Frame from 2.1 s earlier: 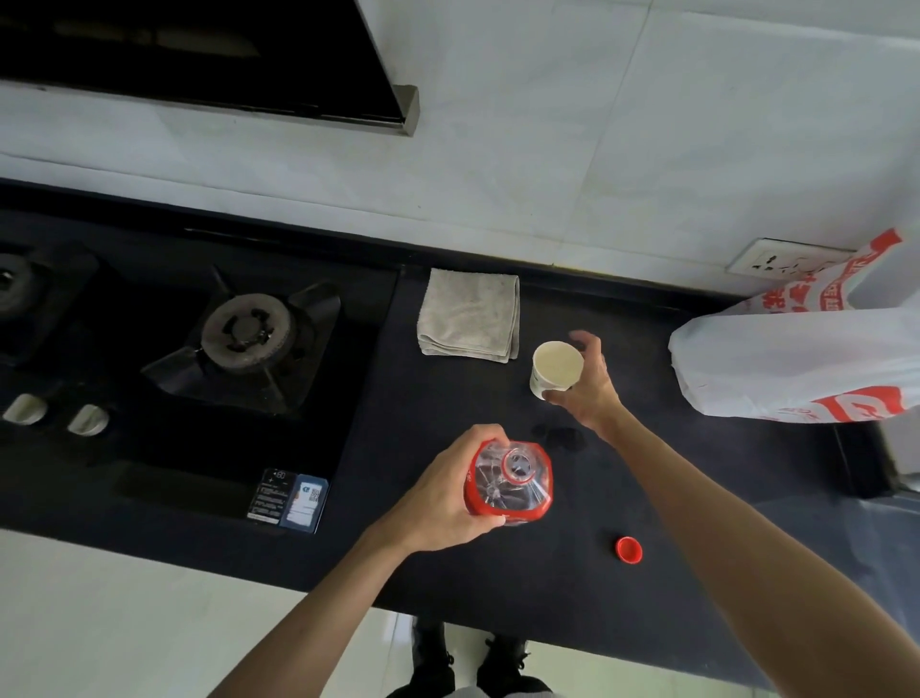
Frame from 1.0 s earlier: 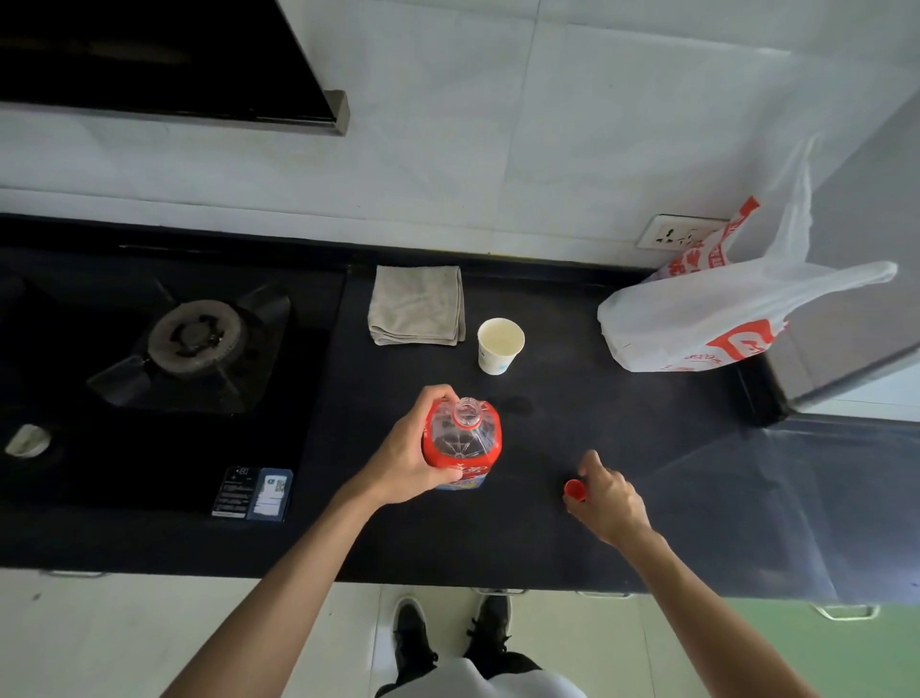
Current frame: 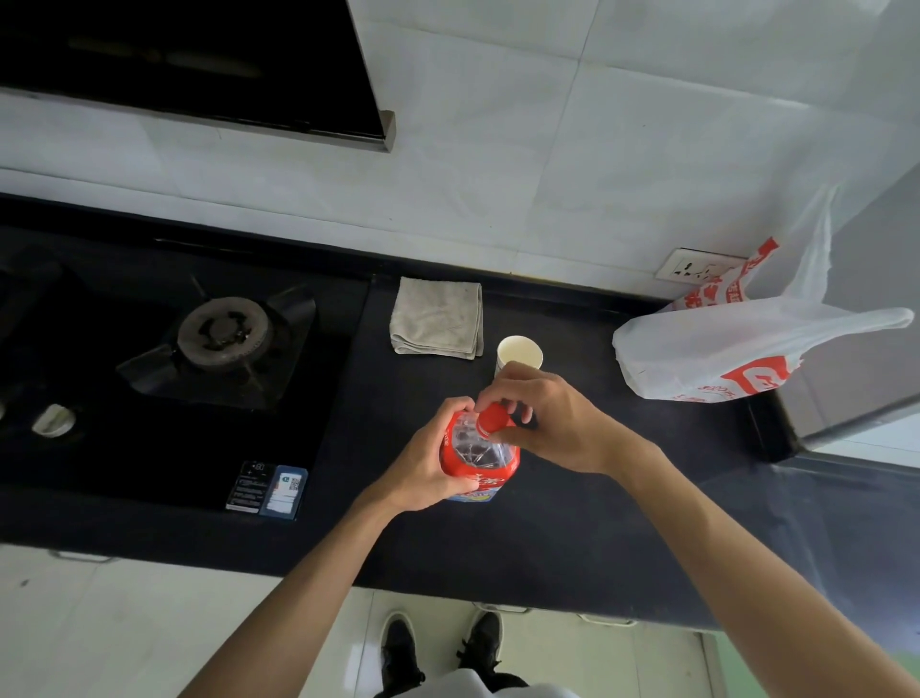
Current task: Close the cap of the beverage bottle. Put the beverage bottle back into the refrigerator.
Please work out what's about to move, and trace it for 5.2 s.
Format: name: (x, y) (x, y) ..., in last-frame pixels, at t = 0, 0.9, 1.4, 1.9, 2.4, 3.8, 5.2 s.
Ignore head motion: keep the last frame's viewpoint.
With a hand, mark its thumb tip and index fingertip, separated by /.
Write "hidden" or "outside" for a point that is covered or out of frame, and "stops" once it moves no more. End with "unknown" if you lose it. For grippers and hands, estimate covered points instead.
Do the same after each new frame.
red-labeled iced tea bottle: (479, 456) (479, 455) (480, 455) (479, 456) (479, 459) (480, 456) (418, 297)
red bottle cap: (493, 419) (491, 420) (490, 425) (492, 425) (489, 423) (491, 427) (402, 63)
left hand: (484, 485)/(476, 408) (478, 484)/(478, 412) (481, 484)/(476, 411) (482, 484)/(478, 412) (479, 484)/(478, 413) (482, 486)/(478, 413) (285, 301)/(349, 311)
right hand: (489, 432)/(476, 413) (475, 430)/(485, 407) (489, 445)/(464, 405) (490, 443)/(471, 394) (463, 416)/(511, 410) (482, 465)/(498, 413) (417, 286)/(411, 137)

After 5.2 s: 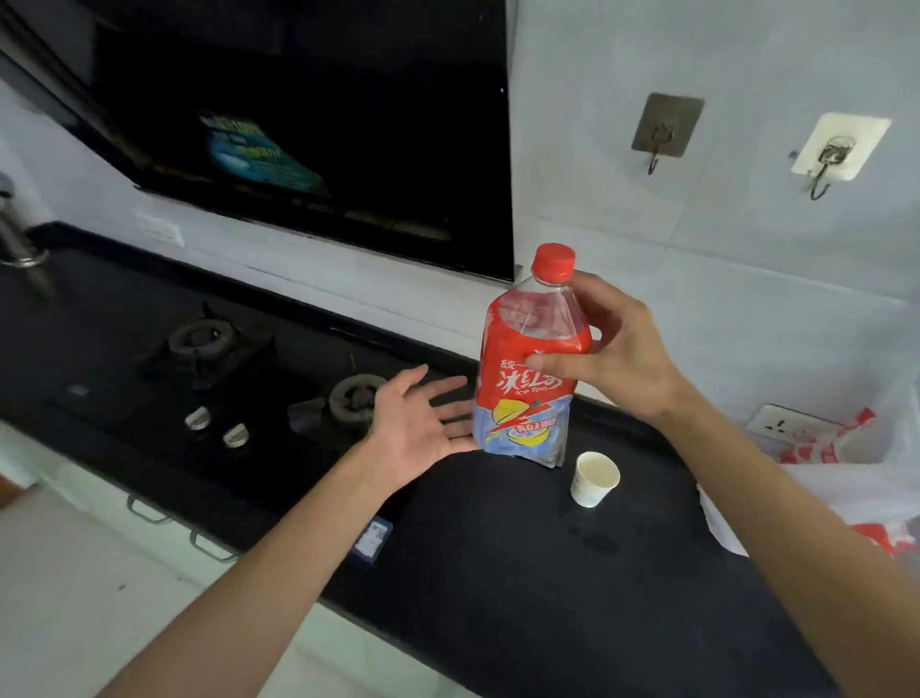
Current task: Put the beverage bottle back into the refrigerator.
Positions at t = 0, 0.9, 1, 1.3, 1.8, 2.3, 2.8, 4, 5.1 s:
red-labeled iced tea bottle: (529, 371) outside outside hidden hidden hidden hidden hidden hidden
red bottle cap: (553, 262) outside outside hidden hidden hidden hidden hidden hidden
left hand: (436, 369)/(471, 387) outside/(25, 546) outside unknown
right hand: (531, 362)/(541, 284) outside outside unknown

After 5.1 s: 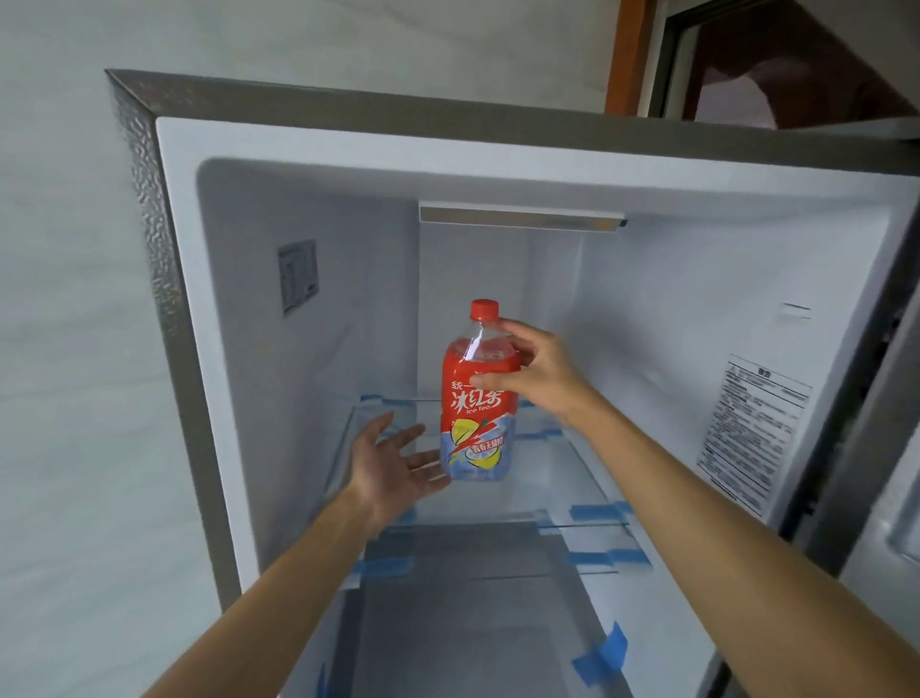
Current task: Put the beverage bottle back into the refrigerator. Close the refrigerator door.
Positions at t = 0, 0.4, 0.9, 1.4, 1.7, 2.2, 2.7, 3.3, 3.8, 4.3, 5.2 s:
red bottle cap: (484, 309) (486, 326) (487, 326) (484, 328) stops
left hand: (399, 418)/(432, 431) (411, 416)/(439, 432) (414, 397)/(434, 412) (414, 398)/(435, 413) (415, 401)/(438, 415) (459, 473)/(450, 436) (409, 637)/(401, 550) outside outside unknown
right hand: (474, 384)/(480, 328) (476, 388)/(481, 340) (474, 383)/(480, 340) (473, 384)/(479, 343) (471, 382)/(479, 342) (486, 447)/(510, 417) (489, 640)/(524, 547) outside outside unknown

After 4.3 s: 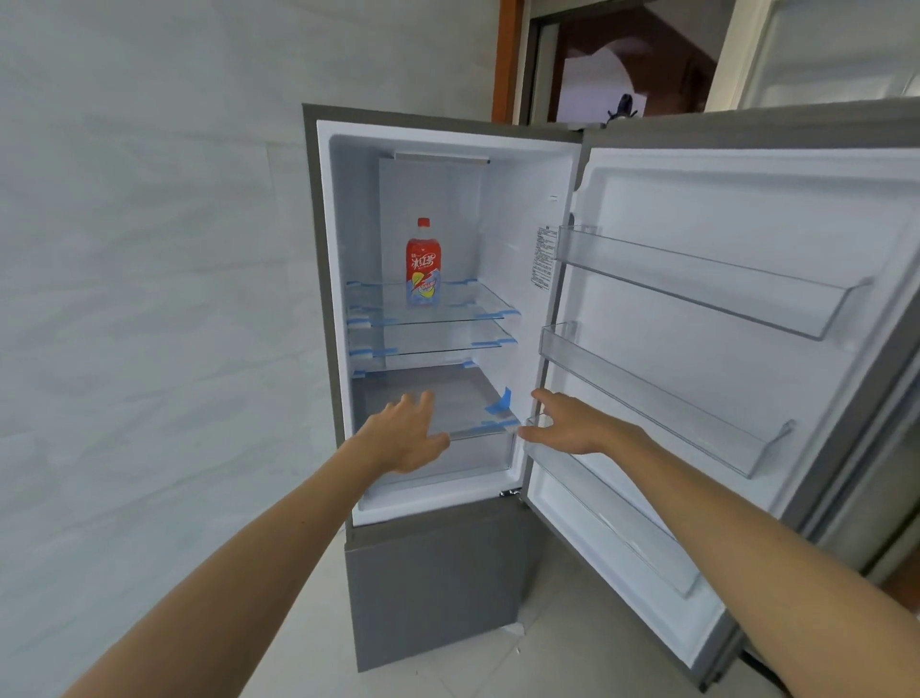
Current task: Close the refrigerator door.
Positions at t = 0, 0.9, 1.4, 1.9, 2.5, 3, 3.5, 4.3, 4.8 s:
gray upper refrigerator door: (704, 374) (704, 374) (704, 374) (704, 374) (735, 366) (722, 373) (690, 404) (496, 359) (450, 352)
left hand: (446, 434)/(429, 396) (650, 538)/(644, 476) (838, 516)/(812, 452) (869, 462)/(833, 404) (872, 451)/(838, 386) (850, 444)/(820, 374) (734, 409)/(727, 316) (470, 347)/(411, 274) (405, 322)/(354, 260)
right hand: (518, 428)/(530, 395) (780, 599)/(826, 547) outside outside outside (910, 424)/outside (822, 302)/(833, 230) (478, 222)/(491, 131) (394, 223)/(400, 142)

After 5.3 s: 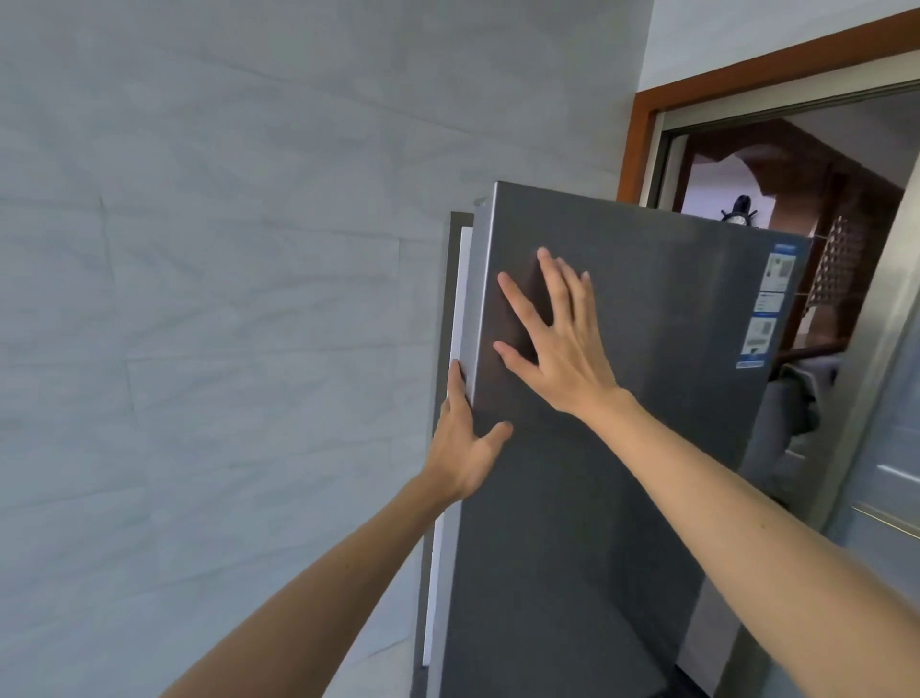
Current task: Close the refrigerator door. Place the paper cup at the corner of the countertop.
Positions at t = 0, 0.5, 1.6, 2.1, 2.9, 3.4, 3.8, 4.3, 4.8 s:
gray upper refrigerator door: (604, 453) (600, 404) (585, 386) (600, 416) (583, 444) (583, 444) (583, 444) (583, 444) hidden
left hand: (509, 423)/(454, 358) (471, 405)/(451, 343) (473, 380)/(448, 339) (454, 428)/(432, 365) (426, 601)/(425, 491) (662, 623)/(657, 513) outside/(912, 598) outside unknown
right hand: (498, 335)/(505, 273) (471, 316)/(475, 267) (464, 309)/(466, 265) (461, 335)/(468, 285) (510, 582)/(517, 512) (783, 670)/(791, 585) outside outside unknown

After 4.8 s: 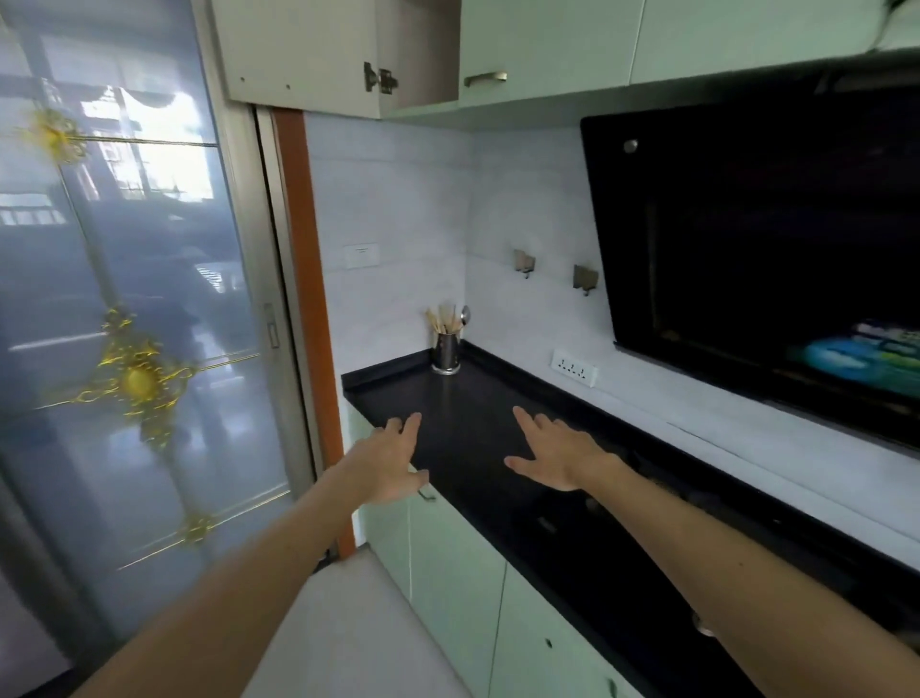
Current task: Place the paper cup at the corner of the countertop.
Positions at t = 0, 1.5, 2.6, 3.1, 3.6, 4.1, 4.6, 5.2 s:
left hand: (430, 469)/(420, 406) outside outside outside outside outside outside outside
right hand: (506, 456)/(517, 402) outside unknown

